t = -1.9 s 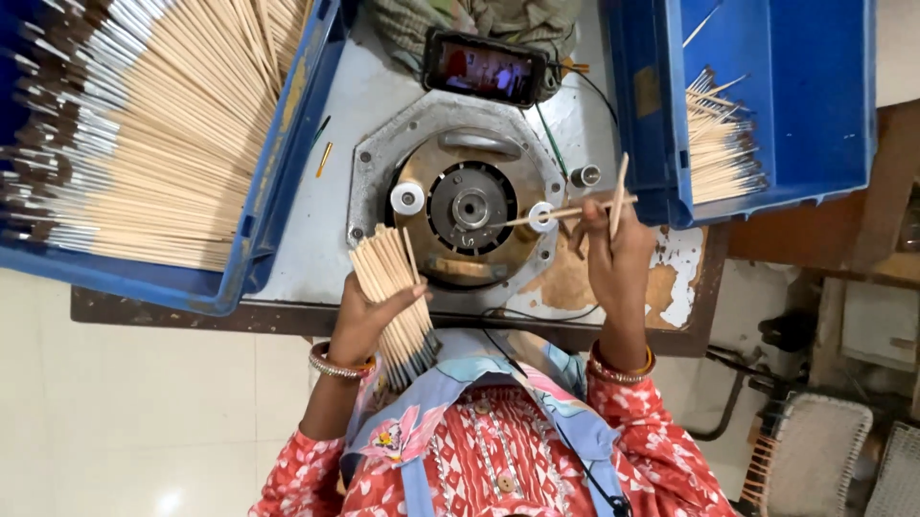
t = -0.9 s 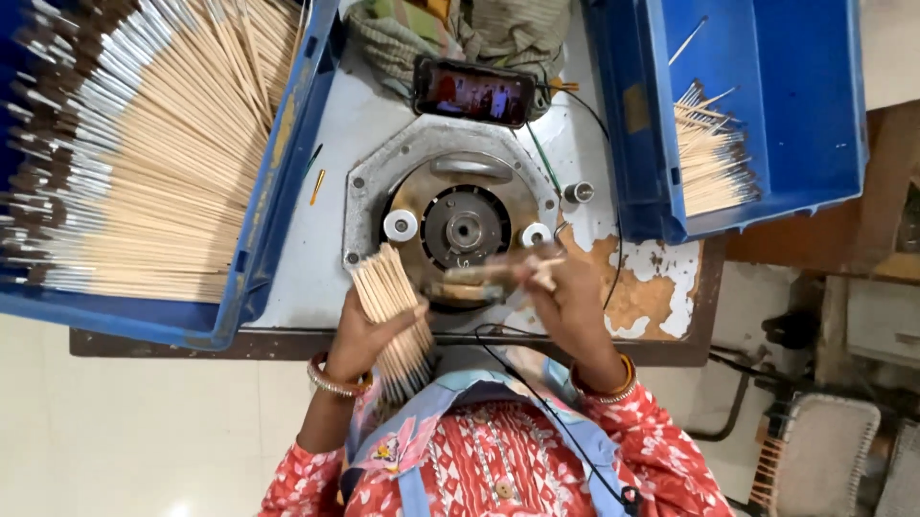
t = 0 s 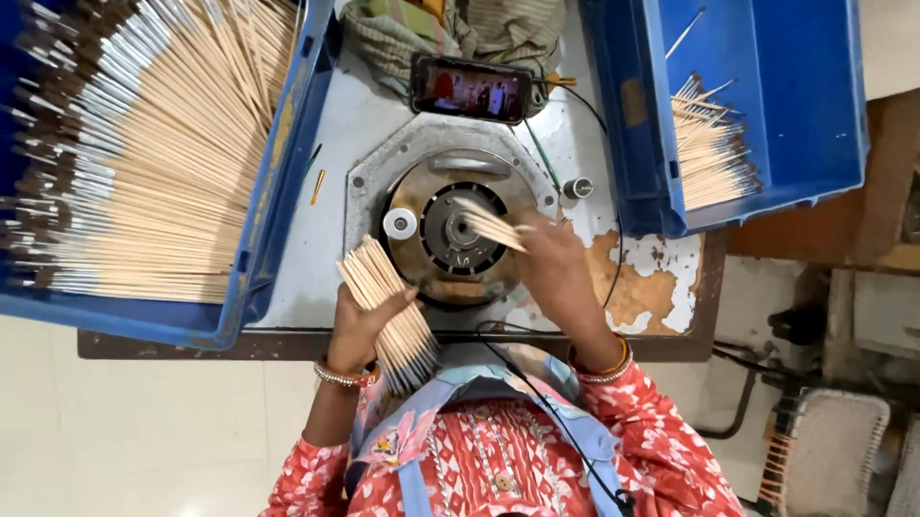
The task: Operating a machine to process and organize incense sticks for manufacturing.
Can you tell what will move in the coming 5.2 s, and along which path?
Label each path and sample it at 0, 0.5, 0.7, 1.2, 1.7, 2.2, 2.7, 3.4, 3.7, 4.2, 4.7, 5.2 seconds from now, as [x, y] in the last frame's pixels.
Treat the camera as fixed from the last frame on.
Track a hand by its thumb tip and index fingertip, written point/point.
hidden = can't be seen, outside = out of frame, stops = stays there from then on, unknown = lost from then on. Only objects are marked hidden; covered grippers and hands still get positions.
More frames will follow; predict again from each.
large bundle of wooden-handled brushes: [387, 309] [391, 330] [400, 323] [385, 331] [389, 330] [399, 322] [374, 343] [375, 344] [387, 341] [387, 350] [401, 319] [379, 344]
small bunch of wooden-handled brushes: [496, 228] [465, 274] [473, 293] [459, 244] [450, 237] [419, 317] [449, 242] [457, 245] [485, 255] [457, 249] [423, 312] [453, 248]
left hand: [410, 299]/[402, 289] [411, 321]/[409, 304] [428, 320]/[427, 293] [402, 322]/[395, 302] [409, 316]/[401, 300] [428, 325]/[422, 304] [379, 318]/[376, 304] [383, 317]/[384, 301] [407, 332]/[400, 312] [402, 329]/[397, 313] [420, 329]/[415, 299] [394, 328]/[393, 318]
right hand: [516, 242]/[508, 231] [476, 275]/[463, 258] [486, 307]/[470, 285] [474, 252]/[464, 236] [485, 244]/[476, 223] [447, 320]/[444, 300] [482, 254]/[474, 223] [493, 253]/[483, 228] [484, 267]/[480, 238] [492, 254]/[483, 231] [459, 320]/[447, 302] [482, 255]/[473, 234]

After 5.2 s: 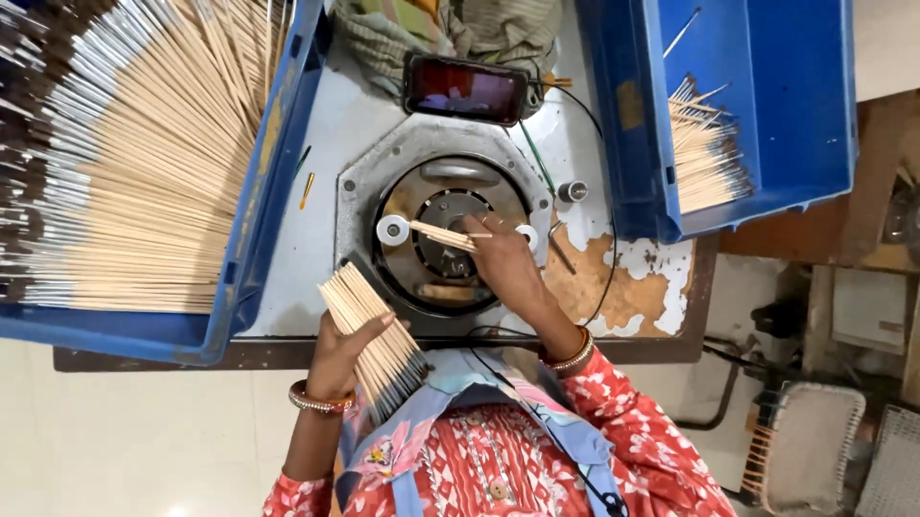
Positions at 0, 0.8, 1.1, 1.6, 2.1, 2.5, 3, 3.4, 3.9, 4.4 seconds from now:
large bundle of wooden-handled brushes: [371, 335] [370, 334] [393, 306] [372, 336] [384, 319] [369, 334] [384, 334] stops
small bunch of wooden-handled brushes: [447, 237] [445, 237] [411, 305] [445, 237] [501, 238] [452, 244] [455, 233] [461, 258] [447, 231] [528, 228]
left hand: [386, 318]/[385, 308] [383, 318]/[384, 306] [416, 319]/[408, 289] [384, 321]/[382, 306] [412, 319]/[411, 306] [386, 322]/[380, 303] [405, 313]/[401, 304] [397, 316]/[393, 300] [388, 302]/[383, 287] [400, 318]/[392, 300]
right hand: [477, 245]/[469, 223] [476, 243]/[470, 219] [451, 309]/[441, 291] [474, 247]/[468, 219] [507, 250]/[505, 235] [477, 253]/[463, 222] [490, 246]/[484, 214] [464, 263]/[462, 237] [476, 245]/[473, 220] [480, 250]/[484, 249]

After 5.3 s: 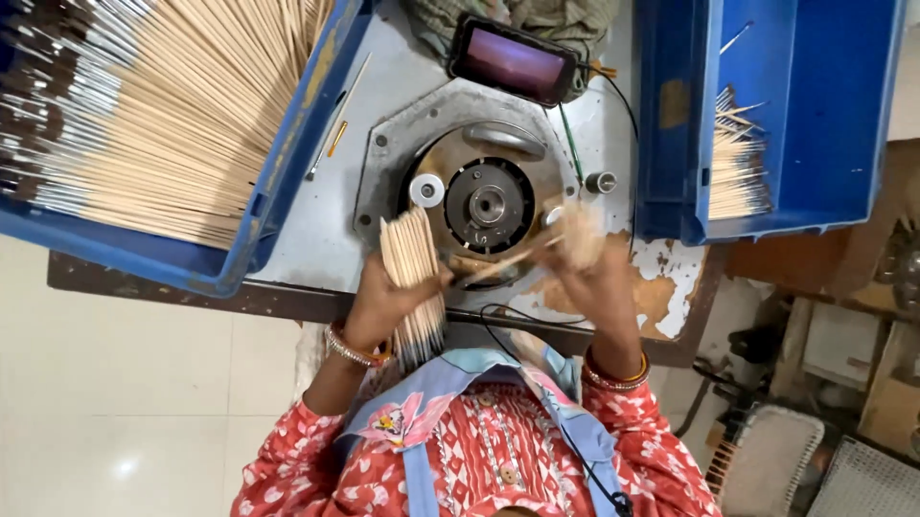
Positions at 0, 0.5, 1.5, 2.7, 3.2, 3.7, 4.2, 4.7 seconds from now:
large bundle of wooden-handled brushes: [414, 284] [382, 289] [377, 296] [391, 272] [390, 302] [380, 299] [413, 280] [379, 301]
small bunch of wooden-handled brushes: [578, 236] [486, 202] [488, 209] [536, 215] [490, 232] [475, 208] [457, 277] [484, 212]
left hand: [445, 290]/[443, 268] [398, 270]/[387, 245] [400, 285]/[393, 271] [422, 281]/[416, 264] [414, 293]/[409, 270] [400, 279]/[397, 262] [438, 293]/[438, 262] [397, 286]/[394, 273]
right hand: [544, 254]/[540, 243] [505, 219]/[508, 189] [499, 220]/[500, 204] [539, 228]/[543, 217] [496, 252]/[487, 221] [502, 225]/[503, 198] [490, 287]/[482, 266] [501, 223]/[495, 203]

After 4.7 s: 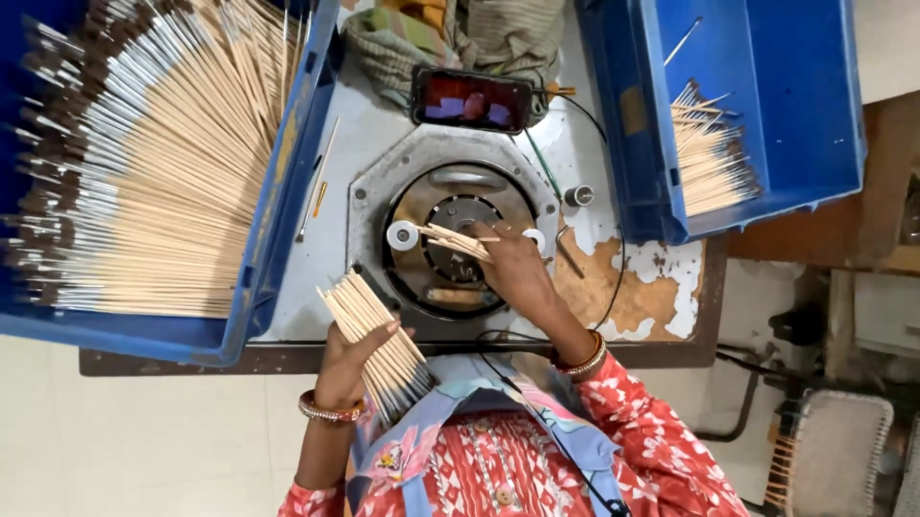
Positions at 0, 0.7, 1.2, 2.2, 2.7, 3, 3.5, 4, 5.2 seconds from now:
large bundle of wooden-handled brushes: [375, 342] [380, 338] [391, 326] [392, 335] [395, 323] [394, 335] [395, 323] [395, 336] [378, 331]
small bunch of wooden-handled brushes: [460, 243] [455, 242] [473, 288] [457, 239] [425, 310] [462, 243] [439, 300] [463, 242] [512, 254]
left hand: [390, 326]/[387, 313] [391, 326]/[386, 309] [426, 325]/[419, 293] [416, 316]/[407, 305] [423, 327]/[413, 298] [418, 317]/[412, 304] [428, 328]/[420, 307] [418, 331]/[413, 320] [410, 325]/[401, 313]
right hand: [478, 250]/[469, 233] [482, 255]/[481, 226] [485, 301]/[489, 283] [495, 250]/[484, 224] [448, 321]/[444, 302] [497, 254]/[486, 225] [446, 313]/[444, 296] [489, 253]/[485, 232] [503, 279]/[504, 257]

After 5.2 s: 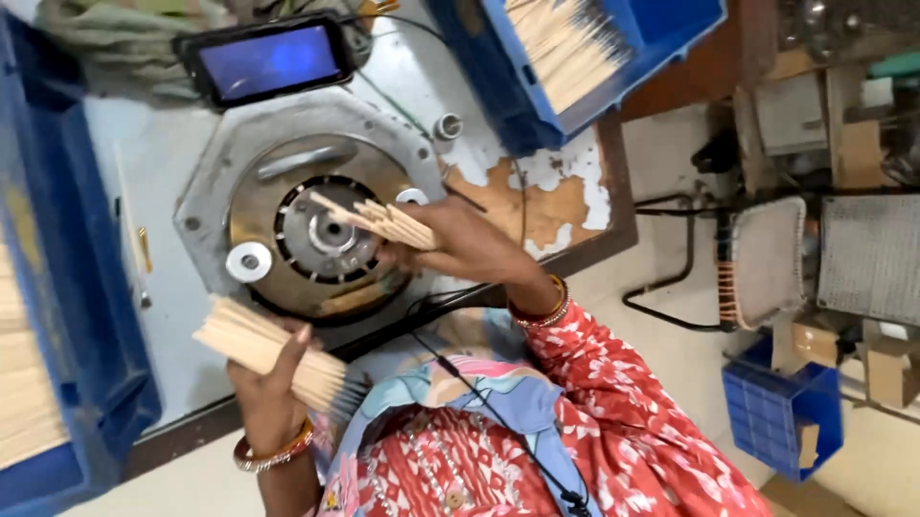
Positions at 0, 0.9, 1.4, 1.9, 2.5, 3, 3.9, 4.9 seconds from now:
large bundle of wooden-handled brushes: [280, 356] [310, 349] [298, 366] [309, 331] [295, 361] [302, 357] stops
small bunch of wooden-handled brushes: hidden [365, 292] [365, 215] [337, 293] [344, 219] [327, 219] [331, 226] [333, 239]
left hand: [315, 335]/[300, 326] [340, 339]/[318, 310] [298, 336]/[292, 316] [337, 337]/[310, 303] [303, 342]/[297, 326] [299, 322]/[301, 311] [294, 339]/[292, 323] [313, 341]/[310, 324]
right hand: [388, 257]/[383, 230] [365, 302]/[360, 288] [347, 223]/[355, 217] [356, 303]/[361, 291] [345, 244]/[338, 235] [369, 222]/[355, 202] [369, 232]/[361, 220] [346, 252]/[327, 238]

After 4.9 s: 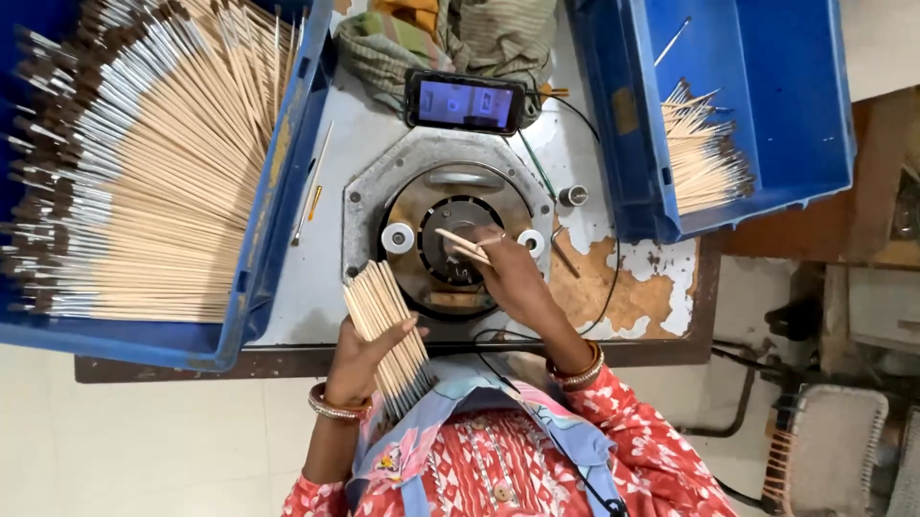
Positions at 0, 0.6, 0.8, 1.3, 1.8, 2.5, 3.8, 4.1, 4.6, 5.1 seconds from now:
large bundle of wooden-handled brushes: [388, 336] [387, 337] [390, 336] [386, 343] [403, 321] [388, 337] [384, 330] [386, 335] [382, 335] [398, 322]
small bunch of wooden-handled brushes: [466, 247] [452, 239] [464, 248] [444, 252] [420, 316] [455, 262] [447, 242] [457, 260] [448, 246] [432, 316]
left hand: [405, 328]/[404, 314] [396, 324]/[397, 310] [407, 331]/[404, 314] [396, 313]/[398, 305] [425, 336]/[421, 308] [413, 331]/[406, 312] [395, 311]/[400, 302] [408, 323]/[406, 309] [408, 318]/[400, 303] [424, 330]/[422, 312]
right hand: [470, 261]/[462, 244] [486, 258]/[480, 235] [475, 263]/[459, 242] [485, 257]/[476, 237] [460, 325]/[446, 310] [472, 271]/[469, 242] [487, 250]/[480, 232] [470, 269]/[458, 243] [486, 249]/[479, 231] [475, 321]/[460, 306]

